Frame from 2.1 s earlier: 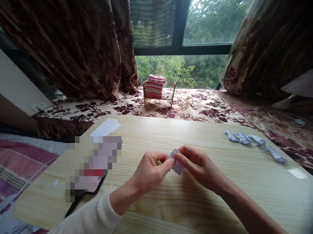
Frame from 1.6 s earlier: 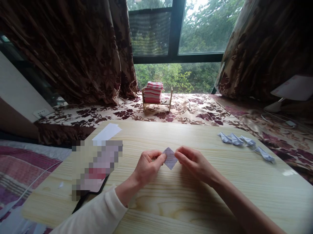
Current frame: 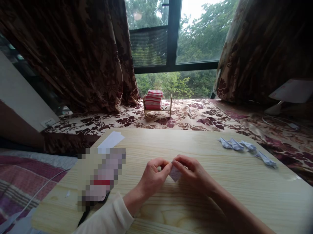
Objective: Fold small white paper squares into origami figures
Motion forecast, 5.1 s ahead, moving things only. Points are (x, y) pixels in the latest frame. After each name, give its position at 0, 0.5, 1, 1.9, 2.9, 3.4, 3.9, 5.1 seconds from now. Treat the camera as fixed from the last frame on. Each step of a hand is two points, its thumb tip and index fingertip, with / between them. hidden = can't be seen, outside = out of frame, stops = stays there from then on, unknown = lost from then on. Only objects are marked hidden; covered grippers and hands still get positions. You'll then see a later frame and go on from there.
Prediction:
small folded white paper square: (175, 173) (175, 170) (178, 169) (172, 162) (174, 160) (172, 167) (170, 165) (177, 165)
left hand: (172, 164)/(174, 172) (170, 161)/(171, 172) (175, 165)/(171, 161) (169, 159)/(170, 166) (171, 156)/(170, 166) (173, 158)/(171, 164) (171, 156)/(170, 161) (175, 161)/(176, 165)
right hand: (173, 162)/(174, 169) (174, 159)/(175, 166) (177, 161)/(174, 164) (175, 159)/(175, 166) (177, 155)/(181, 167) (173, 161)/(174, 167) (173, 160)/(176, 168) (175, 157)/(175, 164)

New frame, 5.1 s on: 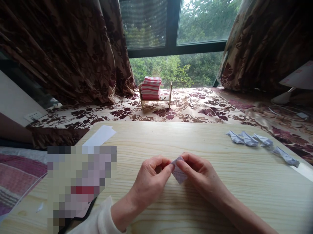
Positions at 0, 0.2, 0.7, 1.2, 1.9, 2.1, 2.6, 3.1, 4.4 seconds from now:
small folded white paper square: (179, 172) (180, 176) (178, 165) (175, 163) (170, 165) (174, 170) (176, 169) (179, 169) (168, 166)
left hand: (176, 165)/(178, 170) (177, 167)/(180, 176) (170, 159)/(171, 173) (172, 160)/(175, 169) (170, 158)/(175, 162) (174, 163)/(177, 169) (175, 164)/(179, 174) (173, 164)/(179, 175) (167, 158)/(171, 171)
right hand: (176, 161)/(177, 169) (176, 163)/(179, 172) (184, 151)/(179, 167) (178, 159)/(180, 172) (176, 162)/(176, 173) (176, 163)/(175, 174) (180, 159)/(181, 173) (180, 157)/(179, 167) (181, 167)/(172, 163)

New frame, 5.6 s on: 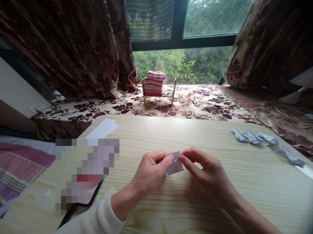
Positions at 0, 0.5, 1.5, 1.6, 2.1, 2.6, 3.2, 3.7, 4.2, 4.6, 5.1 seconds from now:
left hand: (176, 156)/(182, 165) (178, 157)/(182, 169) (181, 159)/(183, 159) (182, 160)/(184, 160) (182, 160)/(185, 161) (179, 161)/(183, 165) (177, 161)/(178, 168) (178, 164)/(180, 172) (178, 168)/(177, 176) (178, 167)/(172, 176) (179, 164)/(176, 173)
right hand: (180, 158)/(180, 161) (182, 156)/(182, 160) (183, 153)/(181, 163) (182, 154)/(180, 162) (180, 155)/(178, 161) (181, 156)/(182, 168) (182, 162)/(177, 159) (180, 163)/(178, 161) (185, 163)/(182, 164) (188, 164)/(181, 167) (186, 165)/(179, 168)

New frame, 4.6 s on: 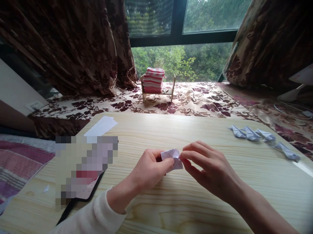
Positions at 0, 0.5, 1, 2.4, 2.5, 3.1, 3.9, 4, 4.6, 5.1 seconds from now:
small folded white paper square: (172, 159) (170, 159) (170, 159) (172, 158) (173, 158) (173, 158) (181, 164) stops
left hand: (176, 162)/(170, 171) (177, 160)/(174, 168) (176, 160)/(175, 168) (177, 153)/(176, 168) (177, 153)/(177, 168) (175, 153)/(176, 166) (183, 160)/(183, 169) (184, 161)/(182, 171) (184, 160)/(181, 171) (186, 161)/(184, 175)
right hand: (186, 160)/(180, 162) (184, 160)/(177, 163) (184, 160)/(175, 162) (182, 156)/(178, 158) (182, 156)/(178, 158) (182, 152)/(181, 159) (184, 148)/(186, 164) (181, 152)/(182, 164) (185, 147)/(188, 163) (185, 147)/(192, 165)

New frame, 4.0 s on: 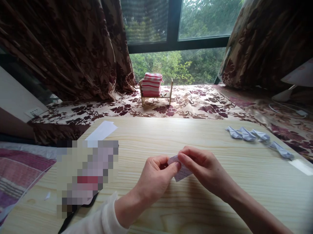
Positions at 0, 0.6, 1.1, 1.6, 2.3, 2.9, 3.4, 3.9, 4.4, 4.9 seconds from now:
small folded white paper square: (180, 168) (181, 168) (180, 168) (182, 170) (171, 162) (167, 163) (169, 164) (172, 166) (173, 166) (172, 163)
left hand: (182, 163)/(181, 173) (182, 162)/(180, 173) (185, 163)/(183, 176) (186, 164)/(187, 176) (175, 157)/(178, 164) (172, 154)/(171, 166) (173, 156)/(170, 170) (174, 159)/(177, 171) (175, 161)/(176, 175) (174, 162)/(178, 170)
right hand: (179, 155)/(181, 167) (183, 150)/(186, 165) (183, 150)/(190, 167) (179, 153)/(184, 167) (179, 161)/(174, 158) (179, 163)/(171, 159) (179, 163)/(175, 165) (180, 162)/(176, 164) (180, 161)/(176, 164) (179, 158)/(178, 164)

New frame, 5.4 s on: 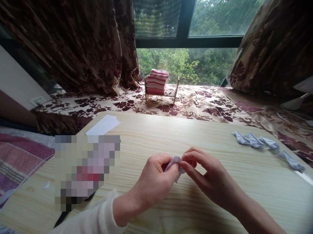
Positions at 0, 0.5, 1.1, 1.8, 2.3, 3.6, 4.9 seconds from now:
small folded white paper square: (176, 168) (174, 165) (175, 166) (170, 158) (171, 161) stops
left hand: (182, 161)/(183, 175) (178, 160)/(179, 169) (181, 161)/(179, 174) (175, 151)/(174, 166) (178, 155)/(177, 168) (175, 163)/(177, 171) (178, 164)/(181, 169)
right hand: (183, 163)/(183, 169) (193, 154)/(188, 156) (184, 160)/(183, 168) (185, 161)/(180, 157) (182, 163)/(180, 166) (183, 165)/(177, 163) (183, 168)/(178, 172)

